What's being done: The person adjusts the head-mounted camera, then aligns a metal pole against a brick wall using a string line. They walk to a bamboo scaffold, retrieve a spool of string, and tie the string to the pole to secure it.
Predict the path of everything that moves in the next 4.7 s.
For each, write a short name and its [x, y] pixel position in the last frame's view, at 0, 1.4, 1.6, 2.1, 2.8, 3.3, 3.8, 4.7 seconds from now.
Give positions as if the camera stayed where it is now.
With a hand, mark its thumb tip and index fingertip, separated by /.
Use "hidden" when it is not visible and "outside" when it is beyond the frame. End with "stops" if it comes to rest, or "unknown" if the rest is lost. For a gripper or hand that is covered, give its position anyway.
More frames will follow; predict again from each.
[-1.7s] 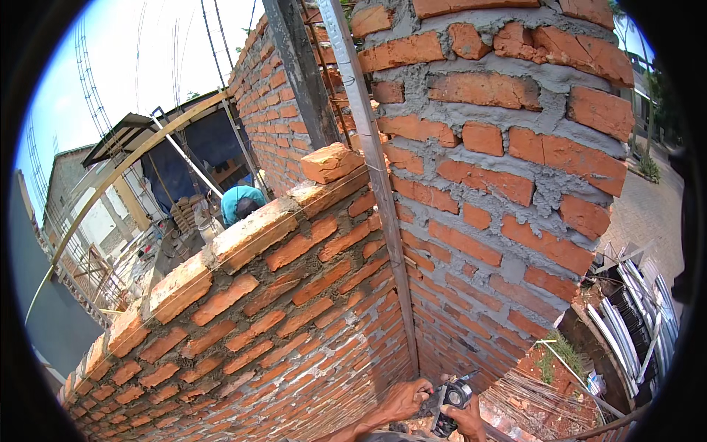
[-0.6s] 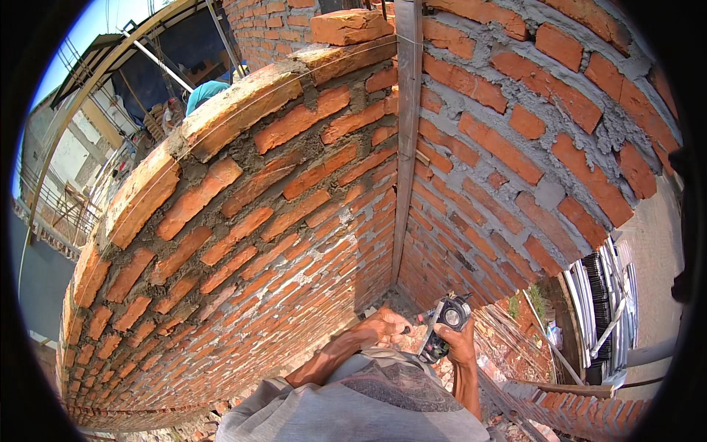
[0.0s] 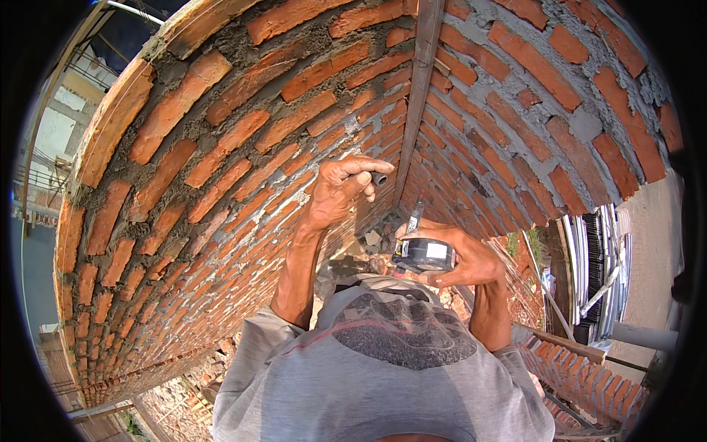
black tape measure: [424, 254] [406, 275] [401, 257] [426, 258] [402, 276] [422, 275] [448, 245] [443, 250]
marker pen: [414, 218] [400, 235] [411, 222] [400, 255] [404, 271] hidden hidden hidden
left hand: [373, 180]/[384, 173] [400, 237]/[413, 217] [412, 224]/[418, 203] [408, 242]/[410, 237] [405, 281]/[403, 275] [357, 281]/[358, 271] [352, 282]/[351, 275] [359, 281]/[358, 274]
right hand: [429, 282]/[401, 238] [405, 307]/[391, 272] [402, 284]/[394, 252] [417, 263]/[411, 260] [393, 281]/[401, 286] [420, 275]/[424, 284] [440, 247]/[447, 252] [409, 290]/[414, 295]

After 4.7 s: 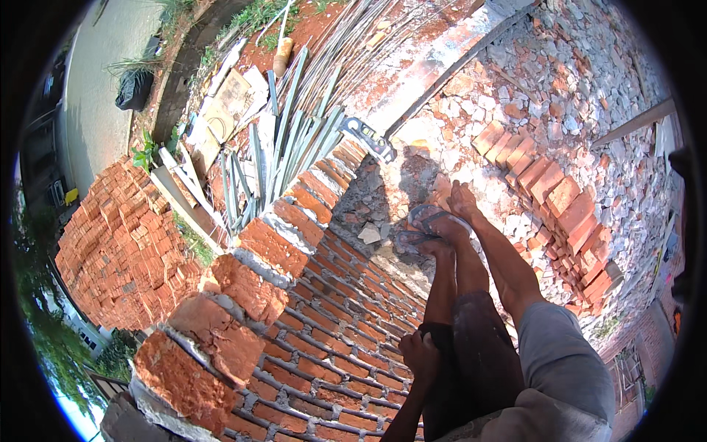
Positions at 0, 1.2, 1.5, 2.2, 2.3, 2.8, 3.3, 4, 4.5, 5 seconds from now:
left hand: [429, 335]/[419, 333] outside unknown

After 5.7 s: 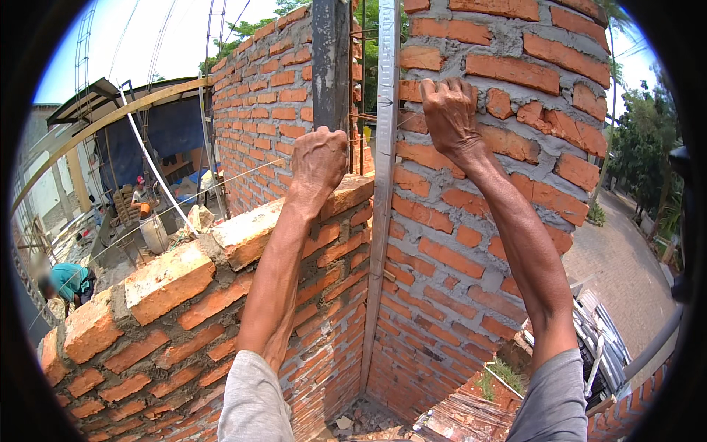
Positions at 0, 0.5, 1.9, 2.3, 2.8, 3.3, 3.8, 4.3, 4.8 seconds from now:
thin string line: [265, 166] [263, 105] [283, 64] [279, 62] [287, 54] [282, 60] [276, 60] [281, 51] [290, 49]
left hand: [334, 144]/[332, 148] [336, 82]/[337, 85] [365, 57]/[364, 61] [355, 54]/[352, 58] [364, 47]/[360, 54] [376, 75]/[375, 64] [355, 65]/[358, 63] [357, 50]/[363, 52] [365, 48]/[363, 48]
right hand: [442, 106]/[434, 93] [441, 69]/[438, 58] [448, 55]/[453, 48] [446, 57]/[450, 48] [446, 57]/[449, 47] [394, 30]/[385, 21] [346, 16]/[348, 14] outside/[352, 9] [337, 17]/[345, 15]

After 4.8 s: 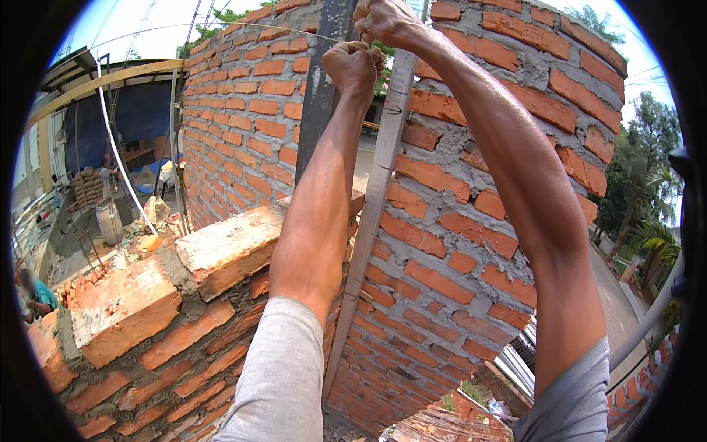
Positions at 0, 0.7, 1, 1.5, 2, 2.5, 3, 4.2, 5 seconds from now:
thin string line: [296, 31] [297, 34] [298, 38] [301, 45] [306, 48] [306, 48] [310, 48] [320, 50] [320, 50]
left hand: [375, 47]/[373, 46] [386, 58]/[386, 62] [383, 58]/[380, 60] [376, 59]/[375, 66] [374, 56]/[375, 64] [374, 66]/[374, 73] [376, 62]/[376, 66] [380, 75]/[386, 73] [380, 78]/[385, 76]
right hand: [357, 7]/[363, 8] [529, 64]/[522, 49] [630, 178]/[627, 149] [635, 379]/[644, 361] [616, 400]/[614, 397] [603, 397]/[600, 396] [600, 393]/[594, 395] [584, 402]/[579, 407] [574, 426]/[573, 428]

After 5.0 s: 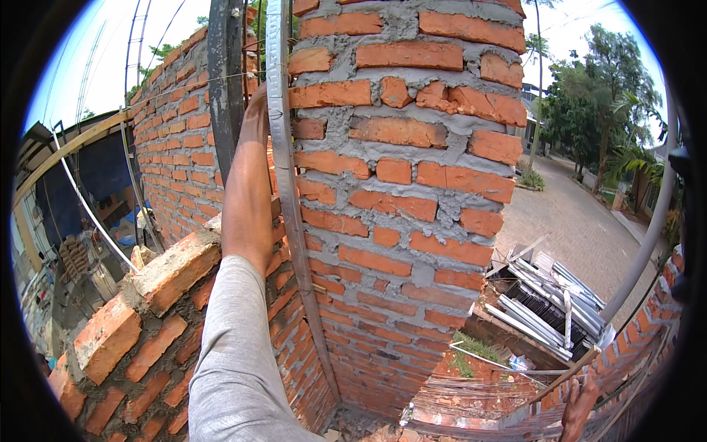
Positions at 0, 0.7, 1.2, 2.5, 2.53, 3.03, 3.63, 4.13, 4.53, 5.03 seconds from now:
left hand: [279, 84]/[283, 81] [282, 76]/[288, 72] [282, 74]/[289, 71] [188, 440]/[163, 440] outside outside outside outside outside outside
right hand: [579, 380]/[579, 382] [569, 386]/[571, 383] [562, 388]/[566, 383] [416, 429]/[417, 432] [417, 429]/[417, 433] [439, 432]/[442, 433] [408, 422]/[411, 421] [378, 418]/[380, 418] [364, 432]/[369, 431] outside

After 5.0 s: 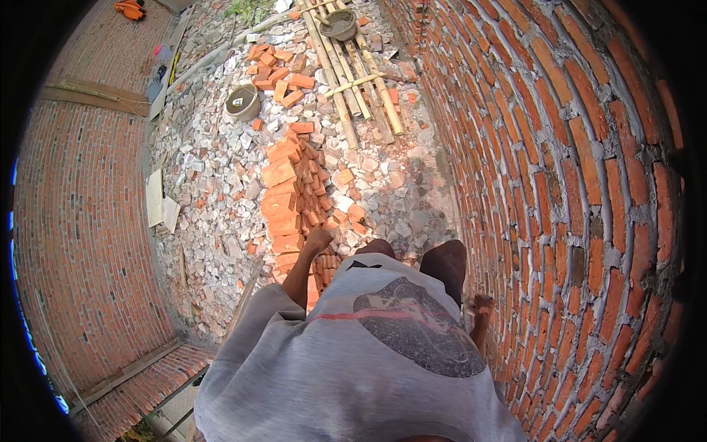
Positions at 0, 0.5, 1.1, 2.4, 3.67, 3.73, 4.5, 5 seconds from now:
mortar bucket with trowel: [340, 24] [340, 24] [340, 24] [340, 24] [340, 24] [340, 24] [290, 7] [260, 25]
left hand: [330, 241]/[322, 244] [336, 245]/[332, 248] [307, 142]/[310, 148] [220, 86]/[221, 92] [204, 32]/[200, 42] [204, 31]/[200, 41] [198, 53]/[198, 60] [189, 70]/[190, 80]
right hand: [477, 294]/[475, 295] [463, 272]/[465, 272] [466, 136]/[468, 136] [317, 39]/[320, 41] [355, 56]/[351, 62] [354, 53]/[351, 58] [283, 8]/[286, 13] [251, 26]/[258, 31]

